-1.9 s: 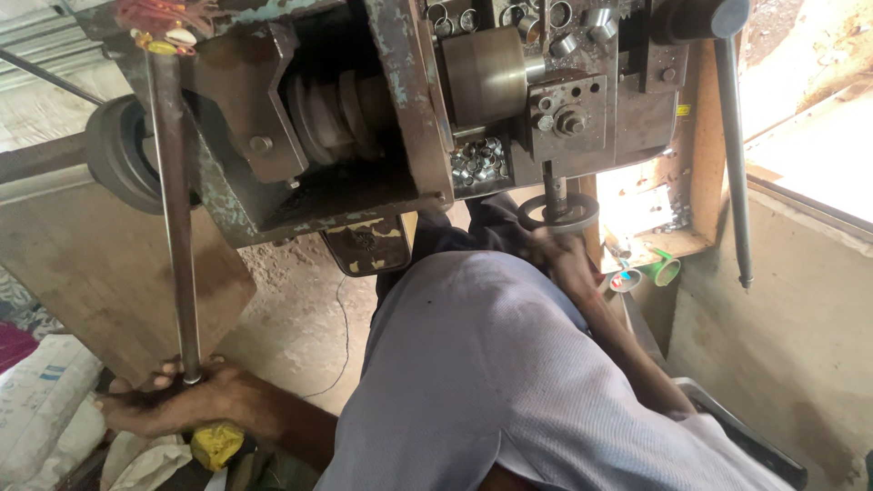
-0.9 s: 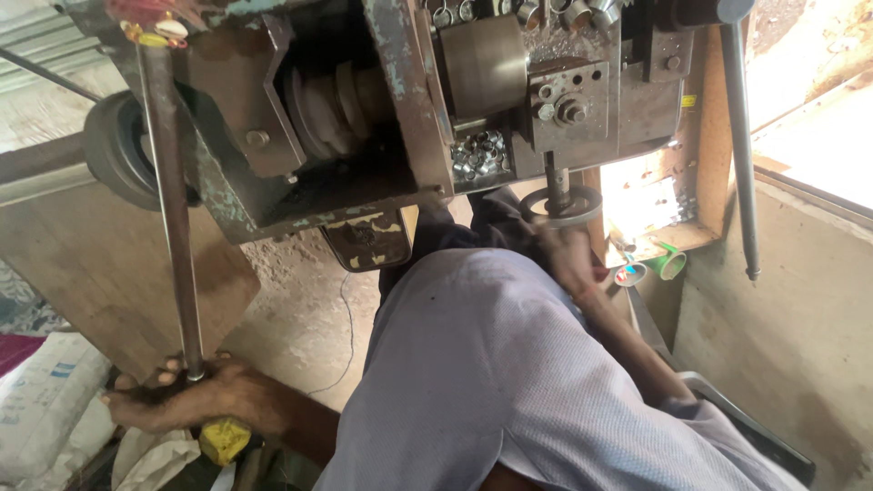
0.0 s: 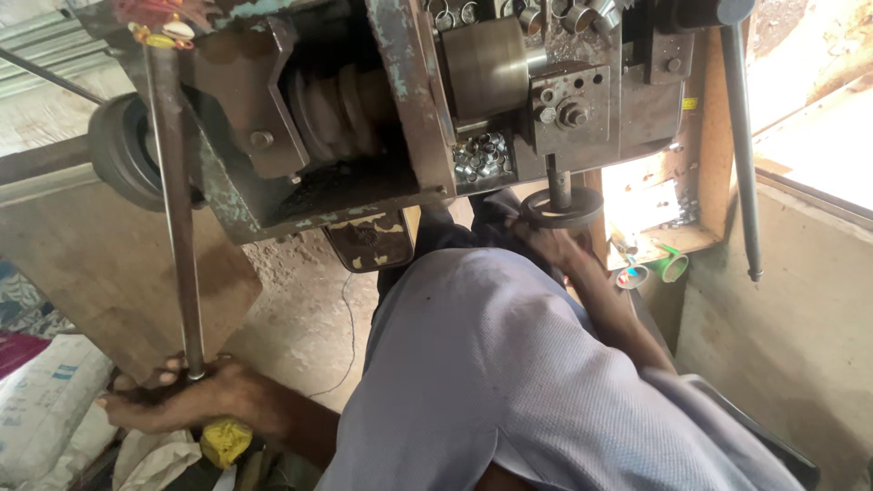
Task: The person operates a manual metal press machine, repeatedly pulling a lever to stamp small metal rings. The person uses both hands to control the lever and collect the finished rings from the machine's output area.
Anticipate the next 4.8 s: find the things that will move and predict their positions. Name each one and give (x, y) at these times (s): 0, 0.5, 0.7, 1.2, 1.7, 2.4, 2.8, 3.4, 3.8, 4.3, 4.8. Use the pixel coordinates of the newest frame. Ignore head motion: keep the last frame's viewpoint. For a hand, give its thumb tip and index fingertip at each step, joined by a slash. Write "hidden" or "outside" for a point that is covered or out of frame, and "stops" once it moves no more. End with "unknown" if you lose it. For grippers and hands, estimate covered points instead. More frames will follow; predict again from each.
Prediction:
right hand: (518, 221)/(521, 212) (557, 221)/(545, 223) (615, 193)/(576, 194) (630, 184)/(582, 194) (548, 199)/(548, 196) (525, 220)/(527, 210) (537, 221)/(532, 223) (631, 184)/(584, 196) (559, 213)/(555, 212) (541, 239)/(538, 242) (535, 231)/(534, 243)

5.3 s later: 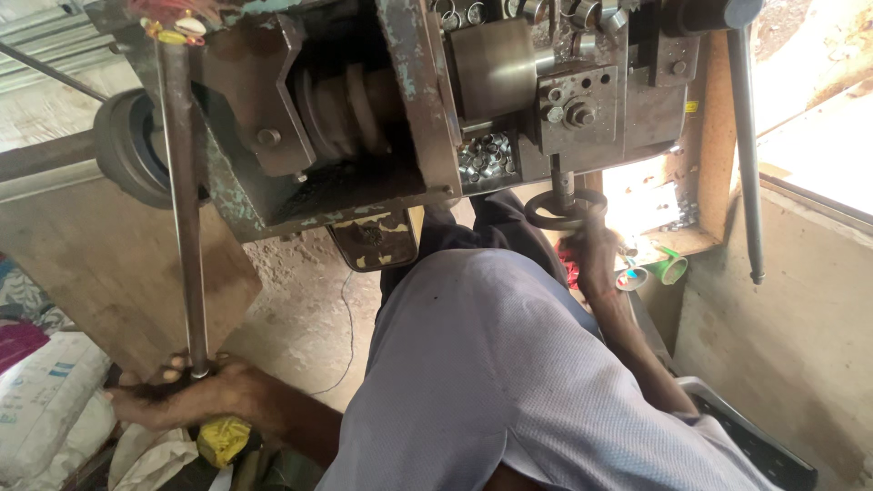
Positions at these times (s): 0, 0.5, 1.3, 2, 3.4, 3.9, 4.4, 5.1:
right hand: (599, 209)/(570, 222) (633, 192)/(586, 209) (569, 249)/(560, 248) (588, 212)/(581, 196) (559, 200)/(554, 186) (563, 235)/(559, 209) (553, 211)/(554, 206) (634, 195)/(590, 212)

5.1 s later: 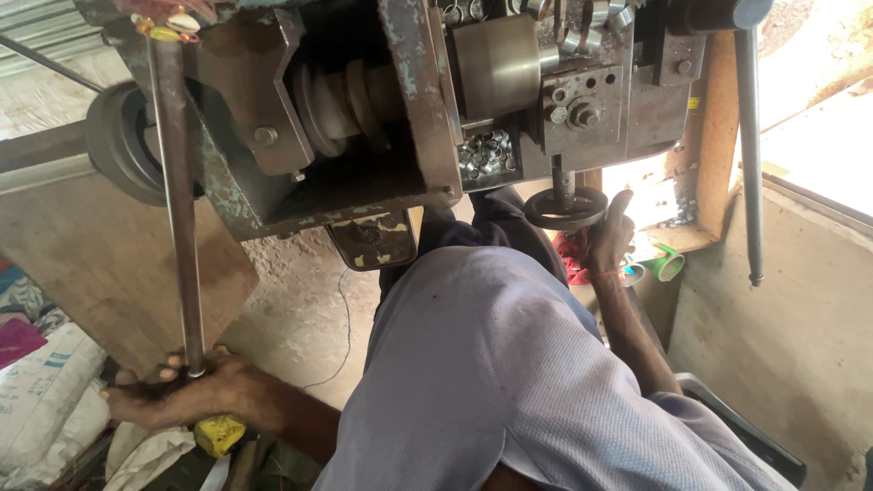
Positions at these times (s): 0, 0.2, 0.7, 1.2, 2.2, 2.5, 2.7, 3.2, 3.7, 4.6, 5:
left hand: (103, 400)/(135, 371) (95, 400)/(128, 373) (102, 398)/(132, 374) (124, 395)/(149, 376) (97, 397)/(127, 375) stops
right hand: (631, 192)/(587, 209) (634, 191)/(588, 200) (557, 203)/(550, 202) (561, 228)/(555, 204) (624, 193)/(577, 202) (629, 190)/(583, 207) (617, 190)/(582, 200) (581, 224)/(571, 229) (533, 224)/(530, 205) (627, 189)/(583, 196) (626, 186)/(581, 209)

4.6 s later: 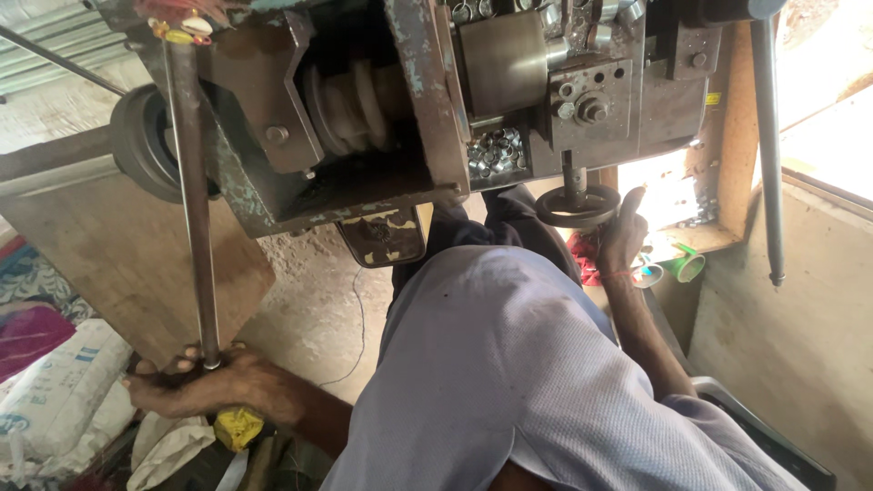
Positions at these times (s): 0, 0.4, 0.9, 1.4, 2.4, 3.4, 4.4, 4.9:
left hand: (123, 388)/(147, 368) (126, 388)/(152, 370) (121, 384)/(154, 367) (138, 387)/(169, 366) (122, 386)/(152, 366) (125, 389)/(147, 366) (125, 384)/(157, 364) (130, 381)/(158, 362)
right hand: (644, 188)/(598, 196) (643, 185)/(596, 209) (595, 216)/(584, 212) (557, 209)/(560, 205) (645, 187)/(599, 196) (546, 234)/(542, 228) (598, 206)/(584, 199) (656, 186)/(607, 211)

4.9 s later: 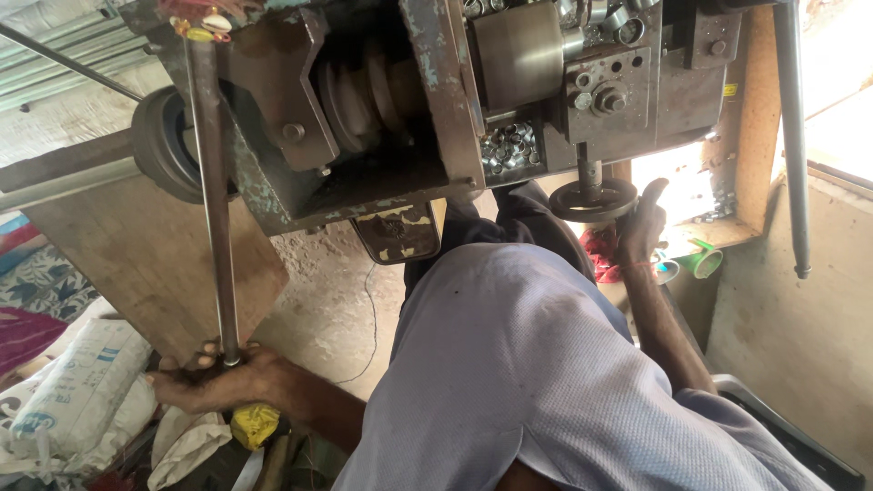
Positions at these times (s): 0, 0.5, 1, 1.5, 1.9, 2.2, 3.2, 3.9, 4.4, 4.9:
right hand: (669, 180)/(618, 207) (551, 208)/(552, 206) (549, 212)/(556, 211) (597, 221)/(595, 203) (623, 196)/(592, 211) (661, 179)/(611, 196) (592, 241)/(585, 227) (609, 214)/(596, 217) (648, 185)/(609, 189) (665, 175)/(613, 187)

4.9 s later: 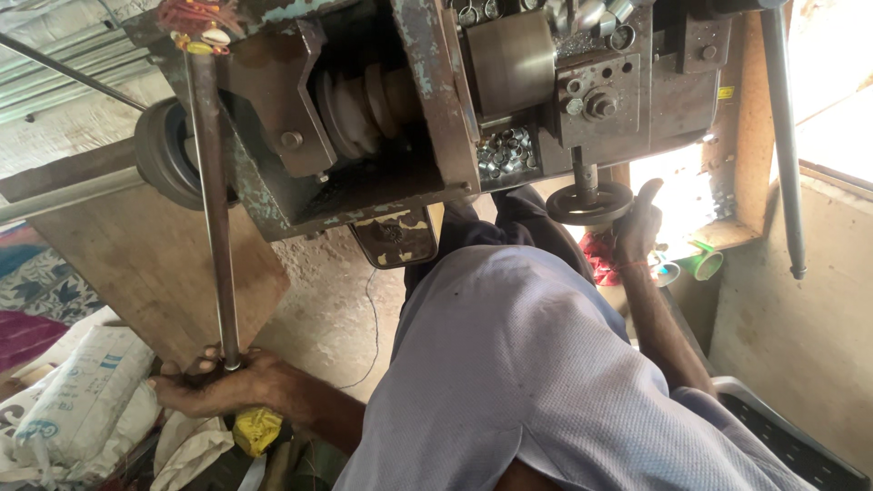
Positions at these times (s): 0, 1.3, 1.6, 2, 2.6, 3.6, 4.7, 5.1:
right hand: (662, 180)/(611, 191) (580, 232)/(583, 205) (553, 216)/(554, 209) (658, 181)/(611, 210) (583, 212)/(576, 209) (570, 223)/(564, 215) (667, 174)/(621, 211) (569, 202)/(566, 201)

